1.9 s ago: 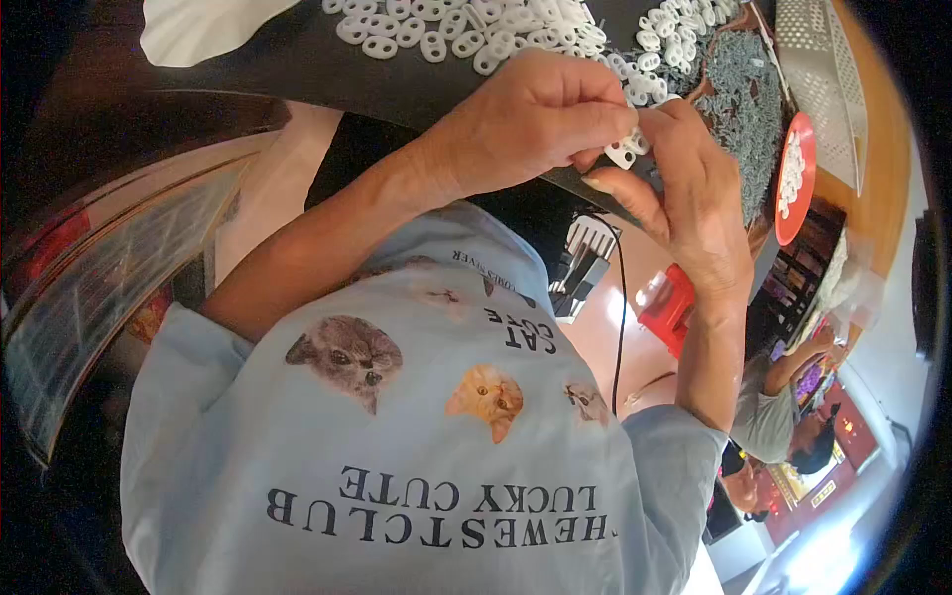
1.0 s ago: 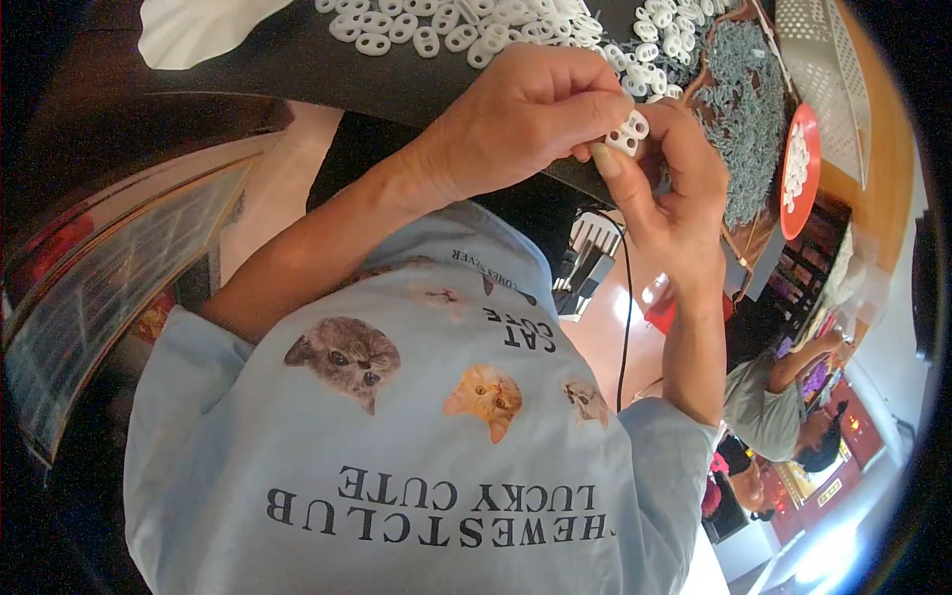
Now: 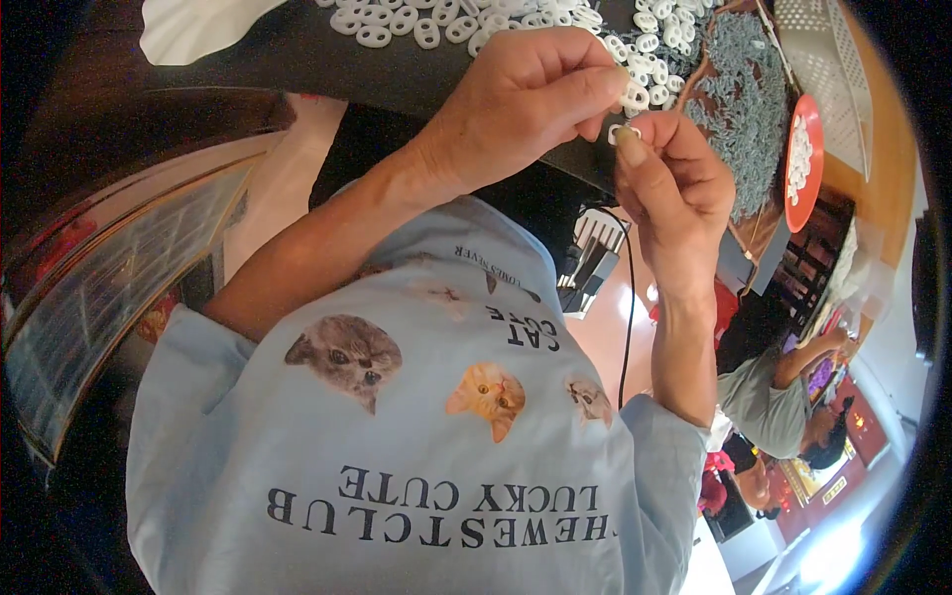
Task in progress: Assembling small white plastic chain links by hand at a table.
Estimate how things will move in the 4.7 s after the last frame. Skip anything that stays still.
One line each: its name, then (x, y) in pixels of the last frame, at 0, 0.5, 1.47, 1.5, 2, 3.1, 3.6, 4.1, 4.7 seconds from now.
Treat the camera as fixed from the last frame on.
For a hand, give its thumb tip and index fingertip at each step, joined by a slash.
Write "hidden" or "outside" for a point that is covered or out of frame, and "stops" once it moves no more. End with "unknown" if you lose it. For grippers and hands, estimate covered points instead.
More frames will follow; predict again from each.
white oval two-hole plastic shell: (634, 94) (629, 65) (647, 65) (652, 63) hidden hidden hidden (714, 91) (713, 88)
white square two-hole plastic insert: (622, 134) (635, 128) (665, 136) (669, 137) (701, 158) (715, 124) (656, 131) (643, 141) (643, 141)
thin metal needle tool: (739, 244) hidden hidden hidden hidden hidden hidden hidden (784, 248)
left hand: (621, 85)/(614, 107) (617, 56)/(606, 94) (635, 61)/(635, 82) (641, 57)/(641, 78) (718, 17)/(690, 19) (723, 31)/(711, 43) (727, 45)/(713, 60) (710, 82)/(697, 100) (711, 84)/(688, 96)
right hand: (626, 141)/(621, 134) (641, 134)/(635, 137) (668, 139)/(665, 139) (672, 141)/(668, 141) (705, 162)/(700, 162) (728, 132)/(720, 133) (671, 138)/(679, 142) (726, 105)/(707, 110) (777, 231)/(772, 231)

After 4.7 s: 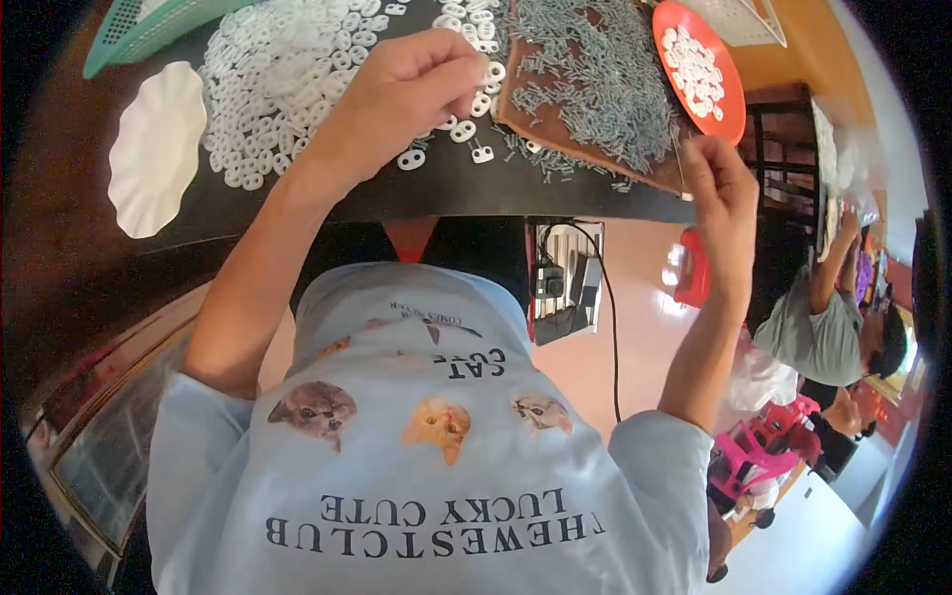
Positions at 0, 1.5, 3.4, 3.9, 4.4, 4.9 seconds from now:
white oval two-hole plastic shell: (491, 71) (544, 71) (552, 66) (550, 63) (543, 40) (539, 37)
thin metal needle tool: (680, 167) (567, 84) (567, 84) (556, 85) (544, 71) (531, 56)
left hand: (482, 71)/(476, 95) (538, 61)/(532, 87) (546, 54)/(535, 82) (544, 53)/(536, 81) (535, 32)/(530, 62) (535, 28)/(535, 57)
right hand: (681, 154)/(679, 158) (596, 101)/(601, 97) (596, 103)/(595, 95) (578, 98)/(580, 94) (596, 87)/(587, 70) (539, 64)/(548, 58)

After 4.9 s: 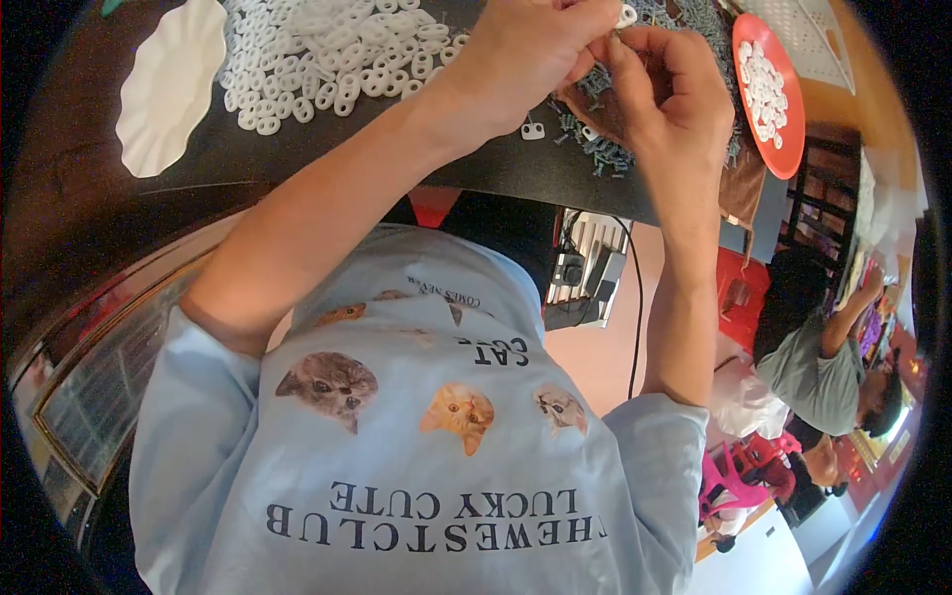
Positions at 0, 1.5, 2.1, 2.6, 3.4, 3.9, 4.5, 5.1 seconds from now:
white oval two-hole plastic shell: (623, 16) (583, 30) (586, 69) (558, 43) hidden hidden hidden hidden
white square two-hole plastic insert: (533, 131) (533, 131) (533, 131) (533, 131) (533, 131) (533, 131) (533, 115) (481, 86)
thin metal needle tool: (614, 34) (744, 169) hidden hidden (689, 205) stops
left hand: (620, 5)/(615, 37) (568, 12)/(564, 44) (573, 61)/(567, 93) (511, 95)/(517, 108) (471, 150)/(475, 165) (459, 144)/(468, 159) (460, 142)/(466, 157) (473, 110)/(479, 117)
right hand: (618, 46)/(628, 41) (749, 186)/(750, 185) (718, 147)/(716, 129) (569, 43)/(570, 47) (559, 139)/(554, 122) (537, 85)/(530, 64) (558, 136)/(548, 113) (516, 124)/(497, 91)

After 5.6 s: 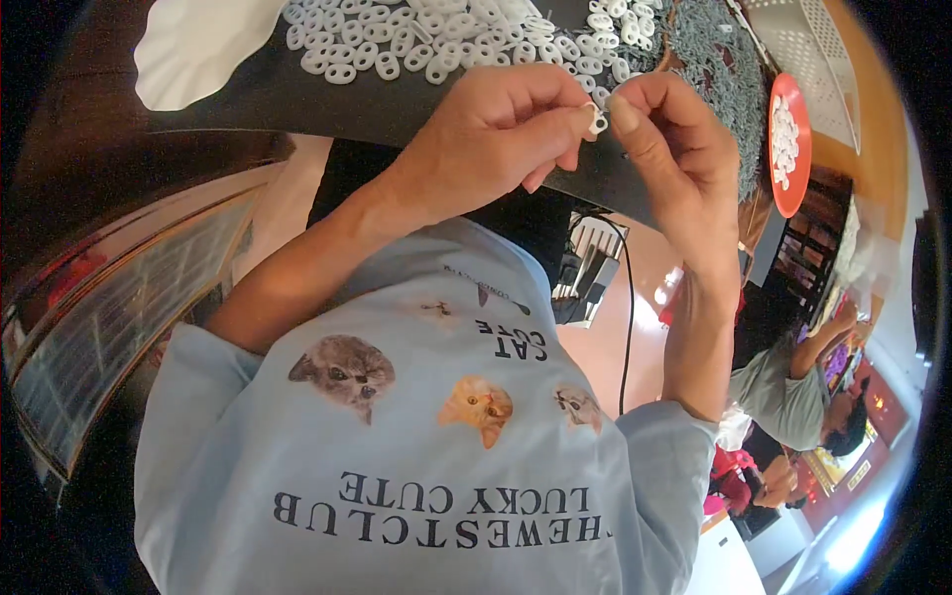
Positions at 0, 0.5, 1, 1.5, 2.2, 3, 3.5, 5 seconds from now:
white square two-hole plastic insert: (595, 120) (609, 138) (599, 141) (577, 122) (590, 149) (585, 135) (586, 134) (585, 157)
white oval two-hole plastic shell: (601, 97) (601, 97) (601, 97) (601, 97) (600, 85) (609, 112) (598, 121) (594, 146)
left hand: (586, 118)/(585, 139) (609, 131)/(598, 153) (590, 134)/(585, 151) (567, 118)/(565, 140) (574, 144)/(580, 157) (575, 131)/(575, 147) (579, 133)/(573, 155) (593, 129)/(579, 152)
right hand: (621, 113)/(615, 103) (621, 117)/(621, 128) (650, 136)/(646, 135) (621, 110)/(626, 97) (607, 89)/(603, 76) (631, 111)/(613, 122) (617, 122)/(605, 141) (574, 170)/(600, 137)

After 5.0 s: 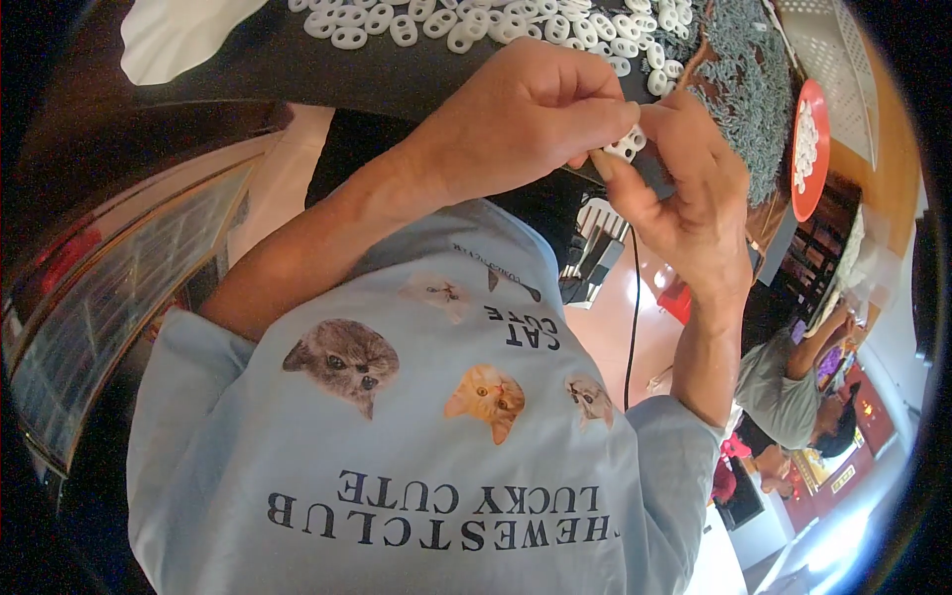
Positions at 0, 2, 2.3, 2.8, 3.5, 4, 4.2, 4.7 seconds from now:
left hand: (634, 121)/(615, 143) (628, 113)/(611, 141) (627, 114)/(609, 138) (629, 115)/(612, 139) (622, 134)/(597, 159) (625, 119)/(604, 145) (623, 117)/(602, 139) (629, 122)/(605, 148)
right hand: (607, 160)/(638, 128) (618, 157)/(619, 168) (622, 154)/(615, 166) (621, 170)/(657, 142) (578, 161)/(626, 147) (606, 174)/(616, 169) (621, 163)/(608, 165) (621, 165)/(604, 169)

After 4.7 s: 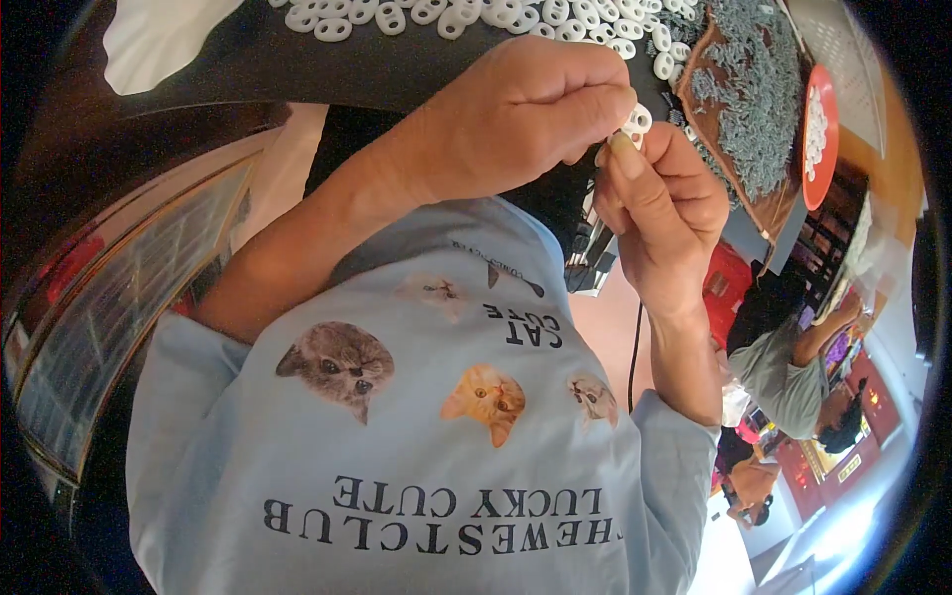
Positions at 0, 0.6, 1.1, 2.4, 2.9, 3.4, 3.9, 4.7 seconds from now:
white square two-hole plastic insert: (626, 137) (626, 134) (624, 138) (621, 154) (620, 147) (623, 143) (624, 156) (608, 165)
white oval two-hole plastic shell: (637, 119) (636, 116) (638, 118) (631, 143) (628, 136) (636, 125) (634, 123) (633, 114)
left hand: (633, 106)/(608, 135) (628, 107)/(610, 136) (630, 103)/(612, 131) (623, 129)/(591, 151) (619, 122)/(590, 145) (625, 108)/(601, 137) (626, 108)/(594, 136) (624, 104)/(603, 135)
right hand: (625, 154)/(608, 158) (624, 153)/(612, 152) (634, 161)/(670, 123) (577, 165)/(638, 150) (590, 159)/(625, 128) (619, 159)/(613, 171) (624, 175)/(612, 165) (622, 172)/(610, 175)

